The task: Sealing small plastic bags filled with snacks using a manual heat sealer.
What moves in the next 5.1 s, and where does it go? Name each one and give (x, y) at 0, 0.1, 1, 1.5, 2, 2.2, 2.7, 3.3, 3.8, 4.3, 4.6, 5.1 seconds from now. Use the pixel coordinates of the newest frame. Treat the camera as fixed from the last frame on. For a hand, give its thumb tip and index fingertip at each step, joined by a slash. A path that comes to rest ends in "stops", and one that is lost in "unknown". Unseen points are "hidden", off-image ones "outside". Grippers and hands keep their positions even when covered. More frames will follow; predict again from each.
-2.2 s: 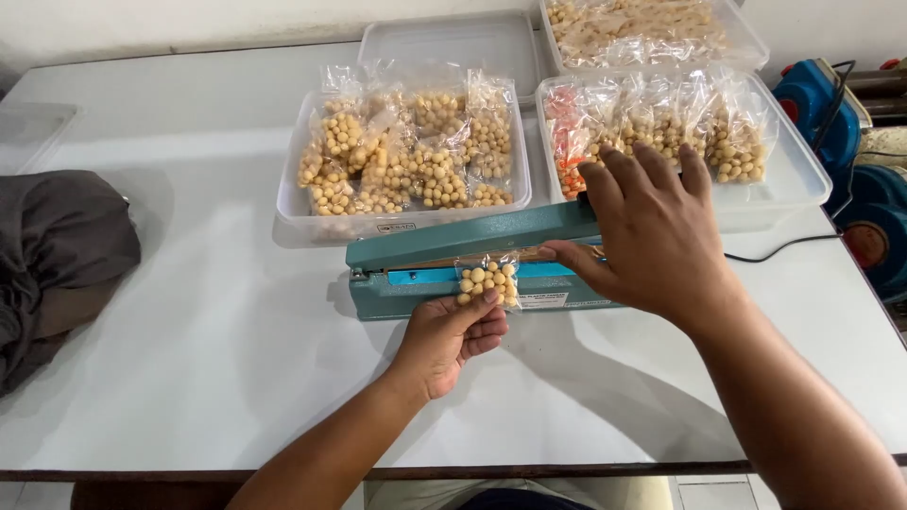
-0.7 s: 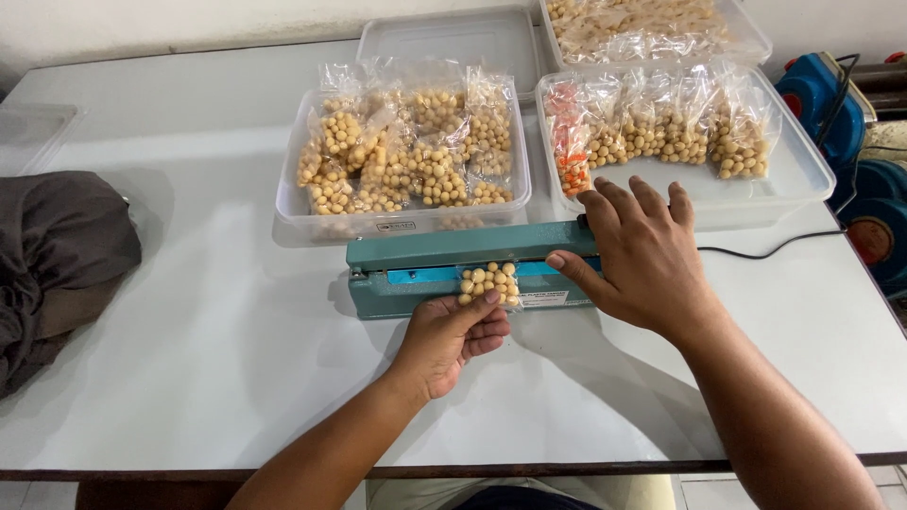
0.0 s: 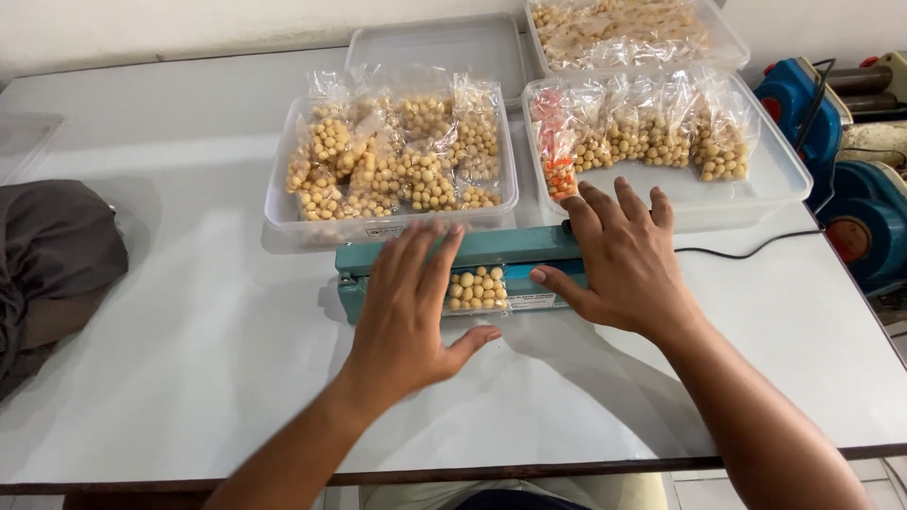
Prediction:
teal heat sealer with black-handled lever: (493, 246) (493, 246) (492, 247) (494, 246) (493, 246) (493, 246) (494, 246) (496, 244) (500, 237) (513, 210) stops
left hand: (502, 331)/(459, 233) (500, 330)/(463, 225) (508, 332)/(464, 230) (507, 332)/(464, 230) (505, 330)/(464, 230) (505, 330)/(463, 231) (502, 327)/(463, 231) (508, 323)/(462, 228) (501, 320)/(456, 242) (494, 321)/(441, 239) (478, 322)/(442, 345) (458, 289)/(480, 325)
right hand: (535, 274)/(569, 201) (532, 276)/(569, 201) (531, 283)/(568, 200) (530, 287)/(568, 201) (530, 286)/(570, 201) (529, 286)/(569, 200) (530, 286)/(569, 203) (533, 282)/(574, 196) (533, 263)/(575, 178) (535, 205)/(575, 128) (525, 291)/(540, 299) (488, 287)/(481, 320)

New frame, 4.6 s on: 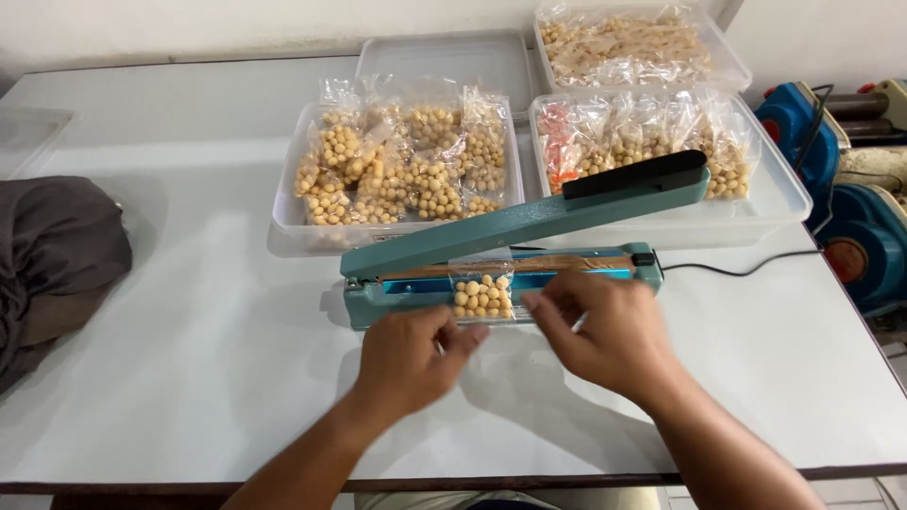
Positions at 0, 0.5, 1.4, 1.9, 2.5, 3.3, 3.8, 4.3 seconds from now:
small clear bag of round snacks: (482, 292) (481, 290) (483, 290) (491, 301) (481, 304) (480, 305) (477, 307) (470, 334)
left hand: (483, 330)/(446, 352) (463, 296)/(483, 333) (470, 309)/(473, 301) (484, 341)/(474, 298) (477, 324)/(472, 309) (478, 322)/(471, 311) (483, 325)/(470, 314) (438, 299)/(440, 294)
right hand: (531, 300)/(544, 309) (493, 296)/(485, 328) (505, 304)/(517, 337) (500, 328)/(508, 311) (495, 327)/(499, 308) (499, 318)/(499, 306) (490, 324)/(501, 319) (489, 331)/(487, 327)

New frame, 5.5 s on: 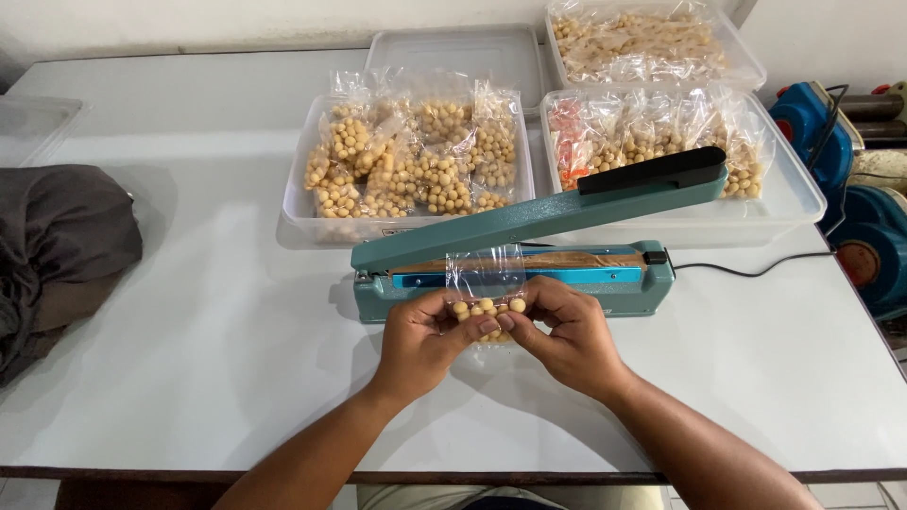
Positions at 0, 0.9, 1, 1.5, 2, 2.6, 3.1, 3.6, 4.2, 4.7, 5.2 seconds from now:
small clear bag of round snacks: (488, 305) (360, 145) (370, 148) (412, 163) stops
small clear bag of round snacks: (745, 167) (745, 167) (745, 167) (745, 167) (735, 163) (739, 162) (814, 156) (544, 324) (538, 312) stops
left hand: (493, 323)/(483, 310) (381, 118)/(370, 119) (394, 128)/(382, 125) (430, 195)/(408, 180) (554, 389)/(560, 357) (550, 382)/(557, 347) (555, 380)/(556, 343) (533, 350)/(529, 314) (531, 353)/(510, 291) (530, 353)/(518, 302) (516, 346)/(509, 298)
right hand: (504, 315)/(512, 318) (499, 346)/(492, 327) (500, 346)/(493, 327) (689, 295)/(661, 300) (717, 184)/(724, 155) (729, 173)/(740, 176) (851, 160)/(887, 148) (574, 328)/(593, 328) (533, 341)/(548, 316) stops

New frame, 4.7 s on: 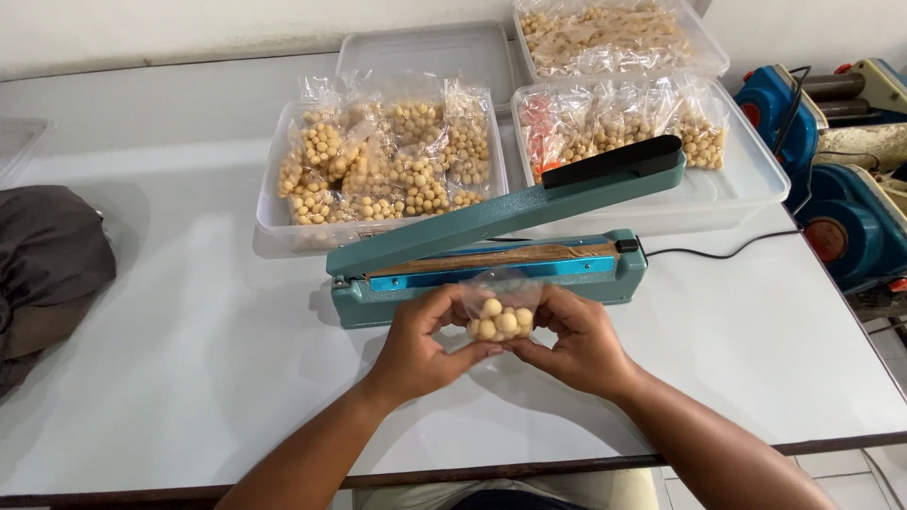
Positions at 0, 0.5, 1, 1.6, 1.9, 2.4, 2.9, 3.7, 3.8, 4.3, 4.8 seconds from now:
small clear bag of round snacks: (500, 312) (501, 307) (494, 313) (498, 323) (496, 324) (496, 326) (506, 329) (502, 327) stops
left hand: (502, 348)/(489, 298) (489, 342)/(480, 295) (498, 346)/(488, 305) (512, 366)/(496, 307) (505, 347)/(493, 309) (508, 347)/(496, 315) (513, 352)/(498, 318) (511, 338)/(498, 325) (503, 331)/(493, 319) (497, 321)/(490, 313) (491, 314)/(485, 303)
right hand: (497, 340)/(513, 310) (501, 339)/(514, 307) (503, 346)/(511, 310) (508, 338)/(515, 317) (510, 340)/(519, 318) (516, 324)/(521, 314) (508, 332)/(512, 317) (509, 336)/(514, 327) (508, 331)/(515, 316) (510, 321)/(518, 314) (518, 316)/(518, 307)

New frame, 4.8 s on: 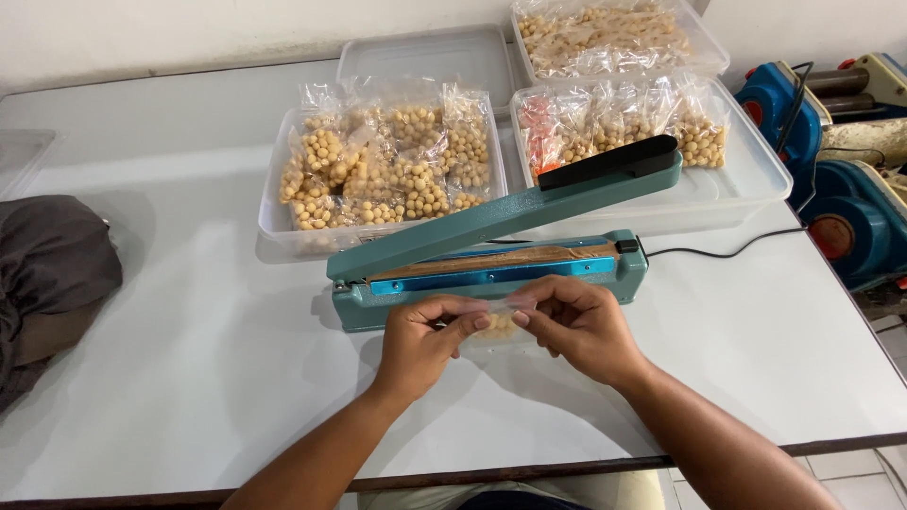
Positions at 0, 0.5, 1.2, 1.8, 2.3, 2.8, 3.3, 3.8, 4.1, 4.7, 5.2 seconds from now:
left hand: (489, 316)/(484, 306) (480, 311)/(485, 302) (470, 302)/(474, 304) (462, 299)/(468, 306) (463, 295)/(468, 301) (461, 299)/(467, 307) (500, 339)/(478, 303) (498, 331)/(497, 316) (490, 320)/(490, 309) (499, 330)/(497, 315) (498, 323)/(487, 318)
right hand: (516, 318)/(517, 309) (523, 314)/(516, 308) (525, 304)/(516, 299) (521, 300)/(518, 305) (527, 297)/(521, 304) (533, 293)/(527, 297) (523, 308)/(521, 302) (530, 304)/(530, 297) (507, 342)/(512, 302) (500, 343)/(511, 321) (502, 333)/(513, 314)

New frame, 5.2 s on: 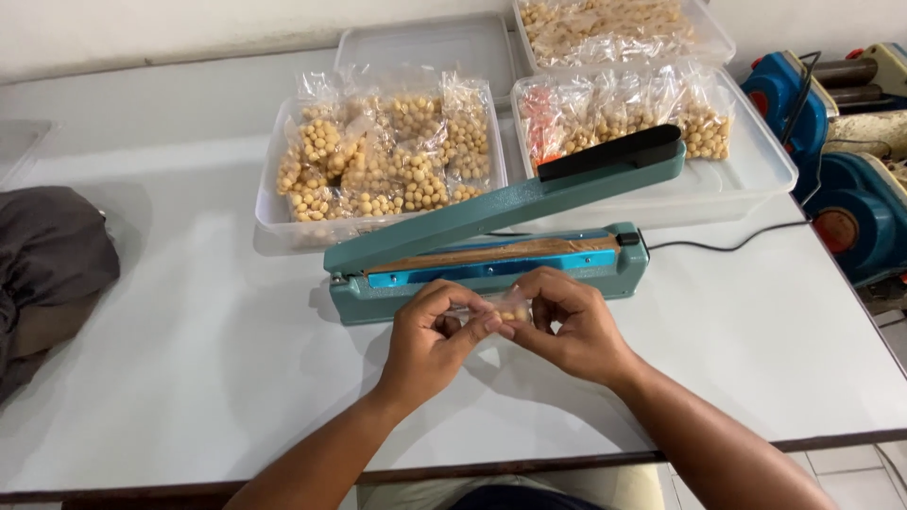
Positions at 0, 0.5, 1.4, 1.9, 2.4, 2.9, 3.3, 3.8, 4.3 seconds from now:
left hand: (497, 315)/(486, 311) (497, 325)/(486, 308) (484, 309)/(485, 303) (475, 297)/(485, 299) (473, 304)/(471, 289) (476, 300)/(478, 301) stops
right hand: (501, 325)/(512, 307) (496, 332)/(509, 318) (516, 312)/(520, 304) (522, 296)/(517, 300) (522, 302)/(516, 303) (523, 298)/(512, 294) (523, 295)/(513, 296) (526, 294)/(516, 287) (528, 292)/(519, 295)

